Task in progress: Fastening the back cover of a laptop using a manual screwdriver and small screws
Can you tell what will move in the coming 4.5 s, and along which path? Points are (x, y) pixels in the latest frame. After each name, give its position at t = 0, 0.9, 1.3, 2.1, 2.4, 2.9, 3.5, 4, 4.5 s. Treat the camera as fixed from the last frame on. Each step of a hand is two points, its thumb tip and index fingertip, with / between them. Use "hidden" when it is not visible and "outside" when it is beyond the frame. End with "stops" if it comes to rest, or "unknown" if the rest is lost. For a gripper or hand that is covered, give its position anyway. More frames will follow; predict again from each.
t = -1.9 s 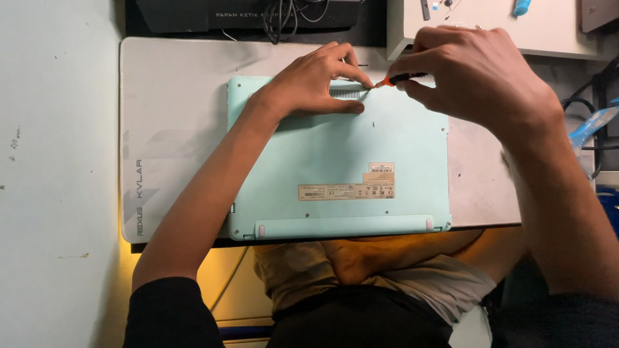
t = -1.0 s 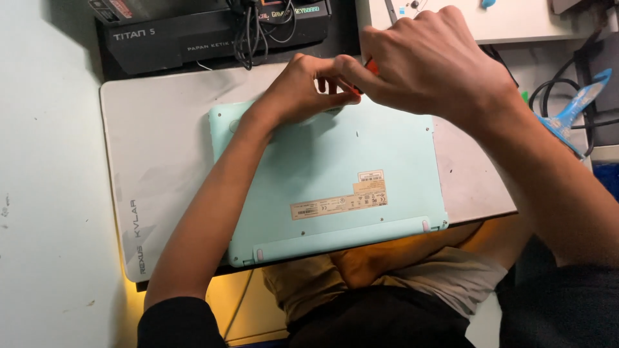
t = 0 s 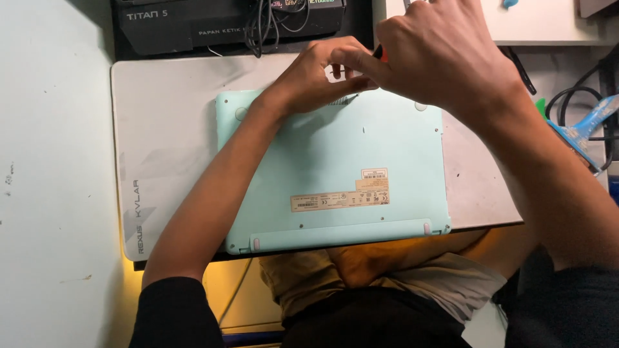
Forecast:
orange and black screwdriver: (379, 61) (384, 68) (370, 58) (372, 60) (378, 56) (369, 65) (377, 76) (379, 70) (372, 69)
left hand: (375, 86)/(381, 63) (367, 89)/(371, 74) (365, 91)/(372, 81) (371, 92)/(370, 69) (372, 99)/(368, 81) (337, 74)/(358, 71) (340, 78)/(354, 86) (334, 82)/(354, 88) (333, 81)/(354, 86)
right hand: (349, 44)/(402, 58) (357, 54)/(385, 46) (353, 51)/(391, 32) (342, 57)/(386, 57) (358, 43)/(422, 47) (358, 58)/(390, 55) (381, 76)/(387, 77) (380, 76)/(388, 69) (378, 82)/(385, 73)

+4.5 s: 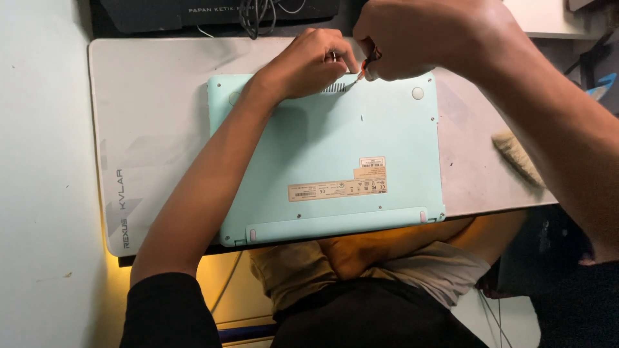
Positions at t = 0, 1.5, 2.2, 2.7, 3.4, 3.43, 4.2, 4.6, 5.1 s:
orange and black screwdriver: (373, 57) (480, 77) (465, 58) (458, 57) (461, 55) (461, 55) (464, 57) (461, 47) (460, 50)
left hand: (332, 70)/(353, 75) (413, 102)/(422, 77) (416, 109)/(419, 80) (459, 85)/(445, 73) (458, 87)/(457, 54) (455, 81)/(458, 52) (456, 80)/(454, 55) (448, 73)/(448, 58) (454, 75)/(456, 55)
right hand: (379, 69)/(386, 60) (474, 81)/(484, 65) (460, 66)/(467, 50) (440, 37)/(470, 58) (446, 27)/(466, 58) (446, 29)/(463, 56) (436, 43)/(475, 50) (438, 44)/(477, 34) (443, 46)/(476, 40)

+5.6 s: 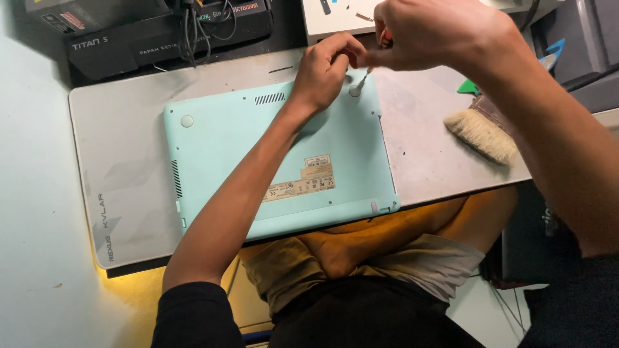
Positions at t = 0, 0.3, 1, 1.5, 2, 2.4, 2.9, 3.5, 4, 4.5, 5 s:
left hand: (343, 58)/(365, 57) (344, 64)/(355, 71) (341, 69)/(353, 73) (343, 68)/(353, 74) (343, 68)/(354, 74) (342, 69)/(354, 75) (349, 66)/(352, 73) (345, 68)/(354, 75) (343, 70)/(353, 73) (344, 70)/(355, 73) (340, 74)/(354, 76)
right hand: (368, 49)/(392, 38) (369, 32)/(401, 29) (366, 53)/(390, 33) (367, 29)/(410, 49) (372, 42)/(396, 36) (367, 33)/(398, 32) (356, 64)/(386, 32) (365, 47)/(408, 42) (380, 55)/(398, 36) (383, 73)/(387, 44) (389, 46)/(392, 43)

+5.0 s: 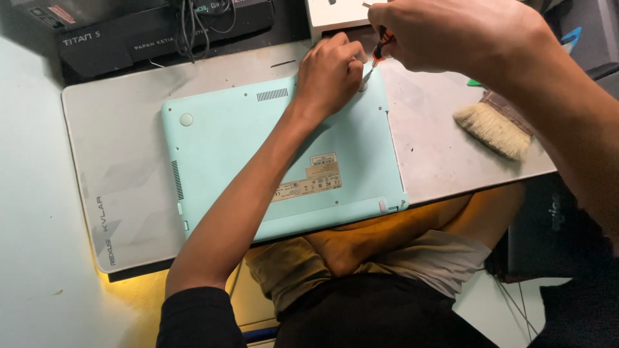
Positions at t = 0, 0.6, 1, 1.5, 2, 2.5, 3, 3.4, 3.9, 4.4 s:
orange and black screwdriver: (384, 38) (389, 40) (389, 36) (390, 37) (392, 41) (425, 59) (413, 87) (414, 91) (411, 92) (379, 79)
left hand: (342, 64)/(357, 66) (353, 61)/(360, 65) (351, 60)/(360, 66) (346, 61)/(358, 63) (330, 61)/(360, 59) (312, 143)/(317, 127) (361, 147)/(367, 102) (362, 143)/(367, 103) (363, 143)/(368, 102) (384, 115)/(359, 89)
right hand: (395, 34)/(398, 31) (385, 56)/(395, 32) (387, 54)/(394, 23) (385, 49)/(401, 31) (383, 52)/(397, 40) (425, 71)/(427, 49) (411, 95)/(415, 81) (411, 99)/(415, 86) (409, 99)/(409, 86) (367, 67)/(394, 60)

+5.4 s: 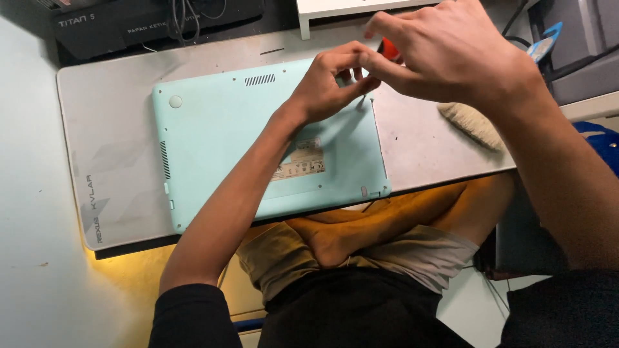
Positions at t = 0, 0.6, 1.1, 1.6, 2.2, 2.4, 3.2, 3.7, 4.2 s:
orange and black screwdriver: (384, 56) (380, 65) (376, 73) (381, 75) (380, 67) (381, 63) (373, 64) (385, 65) (270, 68)
left hand: (383, 83)/(383, 77) (382, 94)/(382, 80) (376, 97)/(371, 88) (379, 101)/(378, 81) (353, 80)/(379, 74) (355, 82)/(374, 75) (352, 67)/(367, 75) (356, 70)/(377, 74) (235, 88)/(252, 81)
right hand: (359, 54)/(379, 31) (353, 64)/(418, 65) (372, 78)/(378, 52) (363, 64)/(404, 74) (366, 45)/(410, 51) (366, 75)/(382, 38) (372, 68)/(386, 56) (374, 65)/(392, 60) (263, 76)/(264, 51)

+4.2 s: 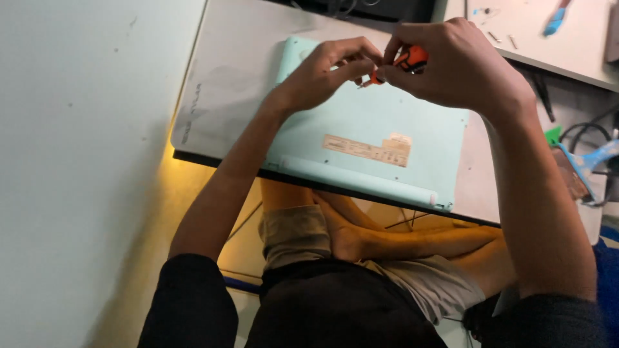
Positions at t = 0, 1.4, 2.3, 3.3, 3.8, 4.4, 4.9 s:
mint green laptop: (366, 130) (353, 127) (368, 178) (394, 169) (372, 152) (364, 149) (364, 151)
orange and black screwdriver: (397, 66) (406, 186) (425, 122) (448, 190) (445, 135) (511, 113) (501, 106)
left hand: (374, 66)/(383, 68) (314, 99)/(318, 55) (334, 275)/(315, 232) (345, 167)/(325, 120) (363, 172)/(353, 133) (454, 108)/(455, 92) (454, 110)/(449, 99)
right hand: (387, 70)/(399, 51) (397, 191)/(403, 172) (428, 130)/(417, 111) (436, 185)/(437, 180) (439, 122)/(447, 128) (516, 115)/(517, 110) (502, 107)/(505, 101)

